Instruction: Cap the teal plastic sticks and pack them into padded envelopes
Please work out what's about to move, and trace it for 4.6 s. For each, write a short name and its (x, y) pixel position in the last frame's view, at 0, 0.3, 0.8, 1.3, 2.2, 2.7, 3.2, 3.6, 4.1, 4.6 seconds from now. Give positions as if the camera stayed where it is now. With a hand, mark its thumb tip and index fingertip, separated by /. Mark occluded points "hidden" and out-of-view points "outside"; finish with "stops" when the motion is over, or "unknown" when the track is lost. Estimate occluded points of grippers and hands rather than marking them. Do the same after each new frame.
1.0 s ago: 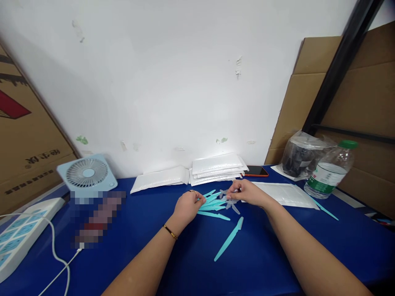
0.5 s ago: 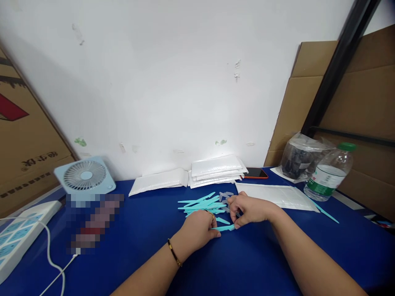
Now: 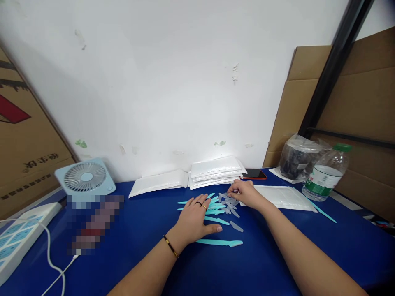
teal plastic stick: hidden hidden hidden hidden hidden (205, 209) (206, 204) (208, 203) (208, 200) (208, 200)
clear plastic cap: hidden (221, 197) (221, 199) (223, 197) (220, 197) (215, 195) stops
clear plastic cap: hidden hidden hidden hidden hidden hidden hidden (230, 213) (231, 213) (215, 205)
left hand: (223, 230)/(214, 201) (226, 234)/(221, 210) (200, 204)/(199, 205) (202, 205)/(201, 205) (200, 199)/(200, 202) (200, 198)/(201, 196) (199, 205)/(198, 206) (203, 203)/(202, 204) (199, 209)/(200, 208) (202, 206)/(203, 206)
right hand: (229, 195)/(229, 196) (226, 196)/(225, 197) (224, 193)/(224, 195) (225, 195)/(223, 196) (223, 195)/(223, 197) (221, 193)/(216, 194) (223, 200)/(222, 203) (216, 201)/(215, 204) (229, 212)/(227, 211) (216, 204)/(217, 205)

